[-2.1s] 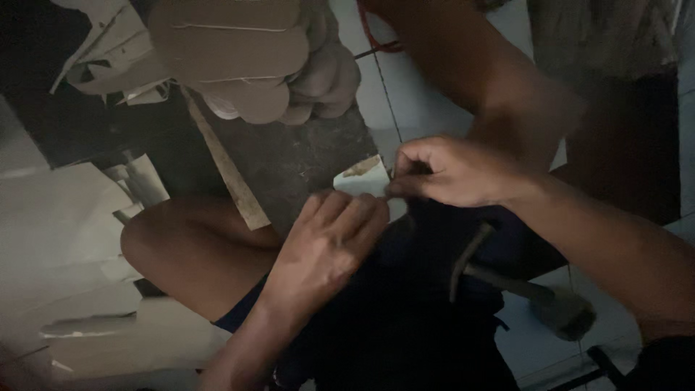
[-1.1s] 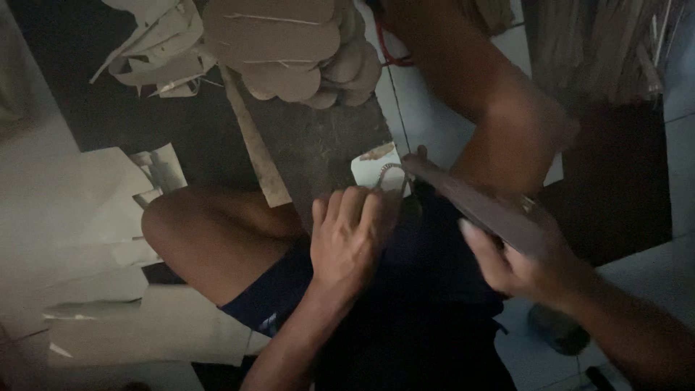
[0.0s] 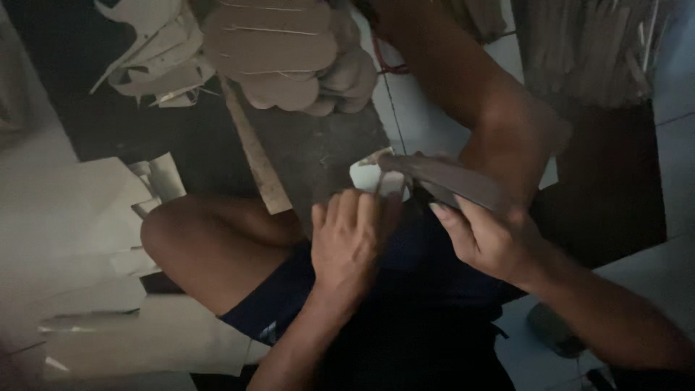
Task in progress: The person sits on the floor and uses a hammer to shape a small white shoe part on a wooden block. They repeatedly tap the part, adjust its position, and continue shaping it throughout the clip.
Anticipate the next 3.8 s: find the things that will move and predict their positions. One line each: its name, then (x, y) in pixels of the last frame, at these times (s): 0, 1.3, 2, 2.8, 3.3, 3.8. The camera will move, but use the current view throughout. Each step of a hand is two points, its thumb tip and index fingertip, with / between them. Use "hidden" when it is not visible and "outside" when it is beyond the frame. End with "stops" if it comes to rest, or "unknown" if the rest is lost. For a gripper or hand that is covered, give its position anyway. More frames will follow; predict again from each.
metal cobbler's hammer: (456, 189) (462, 212) (472, 251) (482, 286) stops
small white and tan oval shoe part: (388, 193) (380, 195) (465, 218) hidden hidden hidden
left hand: (382, 208)/(371, 200) (405, 222)/(372, 195) (454, 242)/(455, 224) (241, 80)/(223, 29) (242, 30)/outside outside
right hand: (440, 212)/(442, 176) (441, 226)/(445, 200) (484, 276)/(480, 245) (526, 223)/(528, 214) (485, 237)/(485, 223) (468, 256)/(466, 240)

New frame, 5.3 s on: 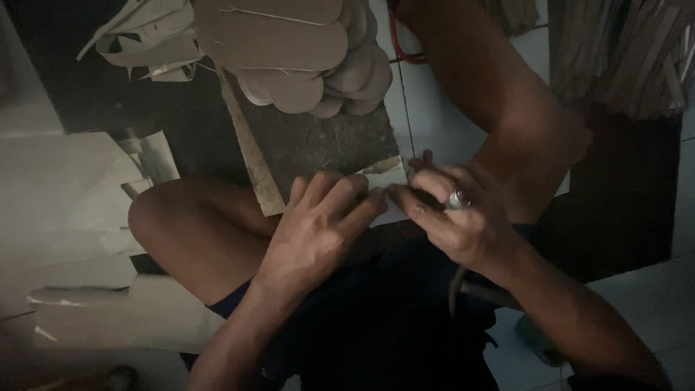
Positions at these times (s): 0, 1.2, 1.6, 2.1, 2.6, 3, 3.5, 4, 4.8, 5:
small white and tan oval shoe part: (391, 209) (424, 200) (424, 210) (426, 212) (429, 210) (432, 212) stops
left hand: (358, 214)/(380, 195) (399, 215)/(413, 196) (392, 201)/(400, 189) (398, 213)/(399, 190) (402, 206)/(403, 188) (406, 203)/(400, 187) (405, 201)/(398, 187) (405, 202)/(397, 190) (402, 203)/(400, 188) (404, 202)/(391, 189)
right hand: (408, 193)/(396, 188) (428, 171)/(423, 170) (419, 200)/(418, 177) (417, 199)/(422, 198) (419, 191)/(418, 192) stops

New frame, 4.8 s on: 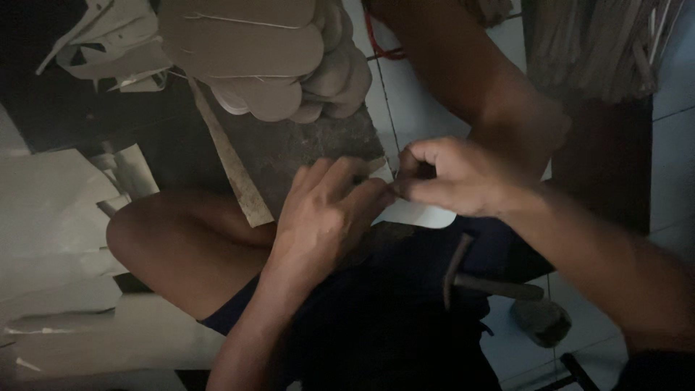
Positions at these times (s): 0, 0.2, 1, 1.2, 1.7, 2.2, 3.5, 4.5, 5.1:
small white and tan oval shoe part: (413, 212) (412, 213) (412, 215) (413, 217) (411, 219) (405, 220) (394, 226) (383, 230) (379, 230)

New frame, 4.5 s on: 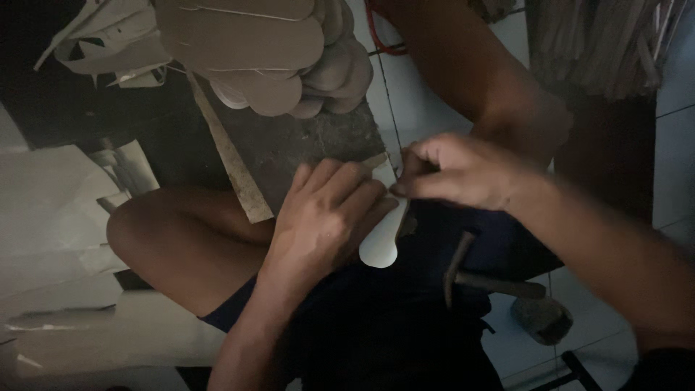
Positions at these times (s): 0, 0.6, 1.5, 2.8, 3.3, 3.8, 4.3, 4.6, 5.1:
metal cobbler's hammer: (489, 283) (489, 283) (489, 283) (489, 283) (489, 283) (481, 281) (444, 209) (431, 212) (435, 218)
small white and tan oval shoe part: (383, 229) (379, 229) (376, 223) (382, 214) (384, 214) (375, 211) (383, 215) stops
left hand: (386, 206)/(376, 194) (386, 202)/(378, 192) (387, 208)/(376, 192) (375, 217)/(378, 203) (369, 226)/(377, 211) (366, 217)/(363, 207) (365, 214)/(363, 210) (368, 210)/(361, 220) (368, 217)/(368, 211)
right hand: (397, 193)/(404, 194) (396, 188)/(402, 191) (399, 197)/(404, 192) (397, 196)/(412, 191) (400, 197)/(416, 189) (478, 300)/(472, 266) (426, 223)/(429, 213) (413, 221)/(417, 204) (420, 225)/(419, 198)

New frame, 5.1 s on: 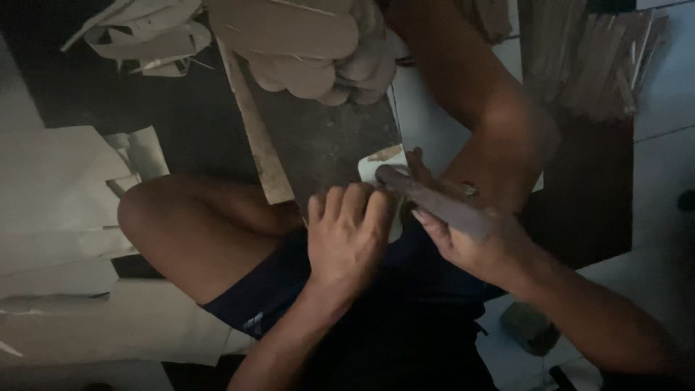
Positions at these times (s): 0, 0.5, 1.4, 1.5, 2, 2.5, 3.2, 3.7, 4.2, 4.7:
metal cobbler's hammer: (443, 209) (486, 196) (464, 203) (474, 209) (471, 218) (475, 291) (478, 280) stops
small white and tan oval shoe part: (394, 206) (393, 202) (397, 202) (394, 201) (394, 201) (400, 201) (399, 205) (404, 205) (413, 195) (406, 198)
left hand: (378, 206)/(379, 201) (379, 207)/(379, 196) (381, 205)/(377, 206) (380, 201)/(376, 204) (378, 202)/(376, 198) (392, 204)/(392, 187) (390, 213)/(398, 191) (381, 223)/(402, 195) (398, 206)/(413, 183) (385, 193)/(395, 181)
right hand: (424, 218)/(423, 194) (445, 196)/(453, 196) (432, 218)/(437, 216) (441, 219)/(439, 210) (441, 229)/(448, 206) (470, 302)/(484, 300) (406, 171)/(401, 173) (410, 166)/(402, 168) (418, 156)/(412, 171) (406, 189)/(409, 185)

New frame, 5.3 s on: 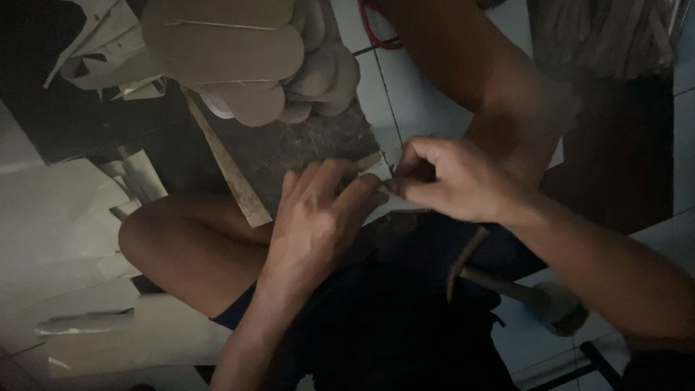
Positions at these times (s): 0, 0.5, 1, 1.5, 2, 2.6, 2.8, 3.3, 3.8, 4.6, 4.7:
small white and tan oval shoe part: (395, 203) (397, 206) (400, 205) (403, 207) (406, 209) (409, 208) (408, 207) (408, 210) (408, 208) (407, 215) (406, 214)
left hand: (375, 200)/(371, 185) (379, 198)/(372, 186) (384, 195)/(370, 189) (388, 194)/(375, 186) (385, 195)/(371, 184) (384, 200)/(372, 187) (383, 194)/(370, 187) (384, 197)/(372, 192) (384, 197)/(375, 187) (382, 199)/(375, 187) (384, 205)/(372, 186)

